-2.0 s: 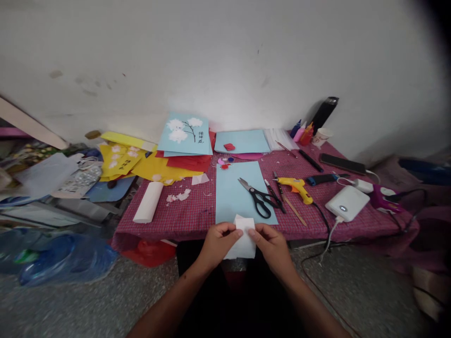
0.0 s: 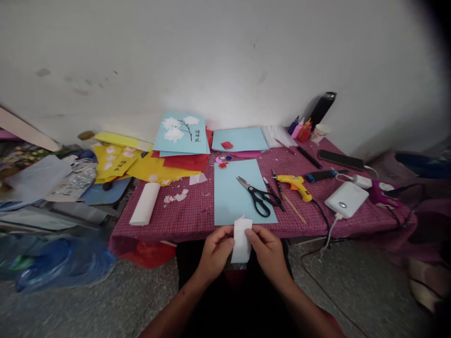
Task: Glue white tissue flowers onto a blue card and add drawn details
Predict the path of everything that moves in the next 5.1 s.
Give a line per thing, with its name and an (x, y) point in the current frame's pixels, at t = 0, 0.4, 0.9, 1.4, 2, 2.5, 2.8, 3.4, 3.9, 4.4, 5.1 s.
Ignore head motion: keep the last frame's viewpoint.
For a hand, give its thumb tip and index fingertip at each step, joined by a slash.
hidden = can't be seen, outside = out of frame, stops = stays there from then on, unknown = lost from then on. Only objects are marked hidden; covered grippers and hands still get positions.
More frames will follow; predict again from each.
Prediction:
black-handled scissors: (255, 194) (255, 194) (255, 194) (255, 194) (255, 194) (255, 194) (255, 194) (255, 194) (255, 196) (266, 193) (257, 267)
white tissue piece: (242, 240) (240, 240) (242, 245) (233, 232) (222, 234) (222, 234) (222, 234) (224, 235) (219, 232) (211, 217) (212, 211)
left hand: (236, 240)/(241, 231) (239, 237)/(241, 233) (240, 240)/(243, 234) (244, 246)/(231, 217) (220, 218)/(226, 214) (217, 218)/(225, 216) (217, 218)/(225, 215) (224, 223)/(224, 216) (220, 220)/(220, 215) (211, 207)/(214, 207) (211, 200)/(214, 201)
right hand: (248, 231)/(242, 230) (247, 233)/(243, 233) (248, 235)/(249, 236) (237, 233)/(237, 232) (241, 255)/(238, 246) (242, 243)/(242, 249) (242, 241)/(242, 247) (247, 242)/(244, 246) (264, 208)/(264, 200) (265, 210)/(262, 199) (288, 304)/(246, 273)

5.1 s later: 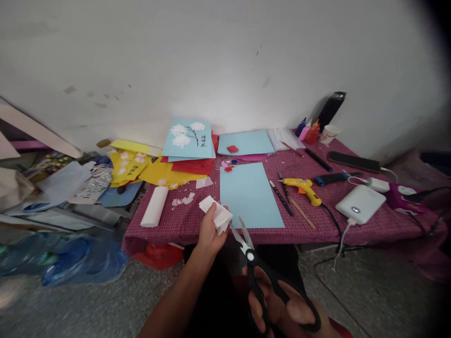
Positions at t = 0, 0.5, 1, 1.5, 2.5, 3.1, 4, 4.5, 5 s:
black-handled scissors: (261, 270) (258, 262) (255, 258) (257, 259) (255, 259) (253, 256) (257, 254) stops
white tissue piece: (217, 214) (220, 217) (224, 219) (224, 217) (226, 223) (227, 226) (227, 230) (231, 235) (232, 236)
left hand: (217, 203)/(219, 204) (222, 208)/(221, 204) (235, 223)/(231, 210) (235, 224)/(231, 215) (237, 233)/(233, 214) (239, 236)/(236, 220) (226, 223)/(229, 217) (235, 226)/(234, 224) (234, 227)/(233, 225)
right hand: (293, 310)/(250, 276) (282, 288)/(247, 264) (274, 288)/(246, 256) (276, 285)/(249, 261) (274, 274)/(249, 260) (266, 272)/(246, 261) (274, 265)/(251, 258) (271, 261)/(249, 257) (266, 264)/(248, 261)

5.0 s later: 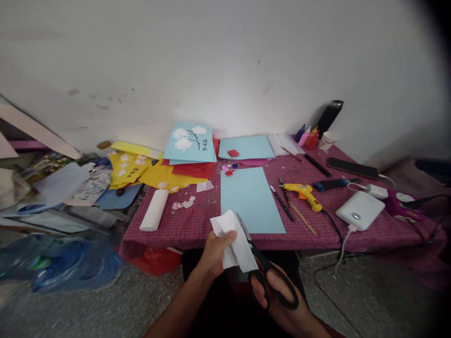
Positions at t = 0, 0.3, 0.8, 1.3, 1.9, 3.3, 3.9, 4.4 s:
black-handled scissors: (259, 258) (260, 257) (260, 257) (268, 247) (267, 206) stops
white tissue piece: (233, 241) (234, 245) (236, 248) (234, 243) (237, 242) (233, 247) (233, 250) (233, 254)
left hand: (236, 232)/(235, 230) (238, 236)/(237, 233) (242, 241)/(240, 237) (238, 236)/(237, 233) (244, 237)/(242, 229) (233, 235)/(236, 234) (233, 237)/(233, 237) (236, 239)/(236, 238)
right hand: (269, 271)/(250, 267) (273, 267)/(252, 264) (270, 267)/(254, 263) (268, 254)/(261, 240) (255, 232)/(254, 228) (245, 230)/(245, 238) (249, 237)/(245, 236) (244, 243)/(243, 242)

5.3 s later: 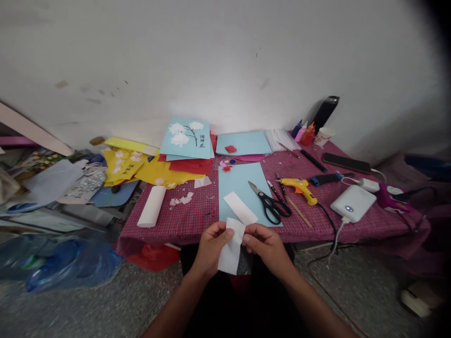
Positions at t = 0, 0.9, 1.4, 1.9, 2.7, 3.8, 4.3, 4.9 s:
white tissue piece: (231, 246) (239, 236) (241, 235) (243, 230) (243, 230) (236, 248) (233, 238) (234, 235)
left hand: (233, 231)/(232, 230) (233, 238)/(240, 238) (238, 240)/(245, 232) (237, 241)/(246, 230) (236, 240)/(242, 229) (234, 230)/(235, 227) (234, 230)/(236, 236) (233, 233)/(235, 240)
right hand: (243, 236)/(242, 236) (247, 237)/(245, 238) (247, 233)/(246, 234) (246, 233)/(248, 231) (245, 233)/(247, 232) (245, 243)/(244, 252) (245, 249)/(243, 253) (248, 240)/(247, 254)

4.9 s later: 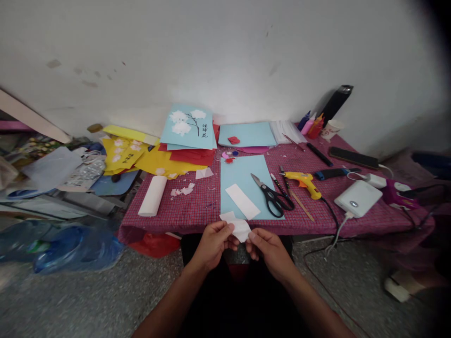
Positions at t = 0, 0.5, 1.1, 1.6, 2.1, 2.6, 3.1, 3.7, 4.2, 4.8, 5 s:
left hand: (235, 225)/(237, 231) (236, 224)/(235, 230) (239, 240)/(234, 234) (242, 241)/(245, 243) (238, 233)/(238, 237) (234, 229)/(233, 232) (233, 228)/(233, 232) (236, 234)/(237, 237) (233, 230)/(234, 234) (233, 233)/(233, 236) (236, 245)/(237, 244)
right hand: (250, 232)/(248, 245) (250, 230)/(247, 244) (246, 233)/(248, 249) (246, 233)/(246, 248) (246, 234)/(246, 248) (246, 238)/(248, 251) (245, 239)/(249, 251) (237, 239)/(236, 250) (237, 242)/(237, 252) (242, 250)/(239, 254) (250, 242)/(241, 242)

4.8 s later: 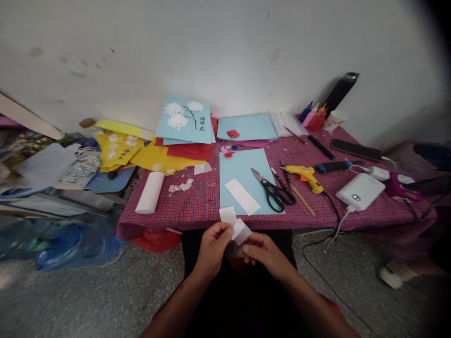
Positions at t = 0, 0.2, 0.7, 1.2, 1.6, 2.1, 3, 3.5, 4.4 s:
white tissue piece: (235, 226) (234, 230) (240, 248) (243, 201) (241, 194) (241, 195) (240, 196) (238, 203) (234, 187)
white tissue strip: (242, 197) (242, 197) (242, 197) hidden hidden hidden (241, 198) (240, 205) (234, 188)
left hand: (233, 230)/(233, 232) (236, 241)/(237, 240) (233, 241)/(228, 237) (234, 191)/(237, 183) (232, 184)/(236, 175) (232, 187)/(235, 178) (231, 189)/(235, 188) (235, 198)/(239, 192) (234, 174)/(235, 176)
right hand: (242, 246)/(239, 250) (250, 238)/(241, 238) (242, 248)/(246, 256) (252, 206)/(252, 200) (250, 199)/(250, 193) (250, 200)/(250, 193) (249, 202)/(251, 202) (240, 198)/(241, 193) (236, 177)/(237, 182)

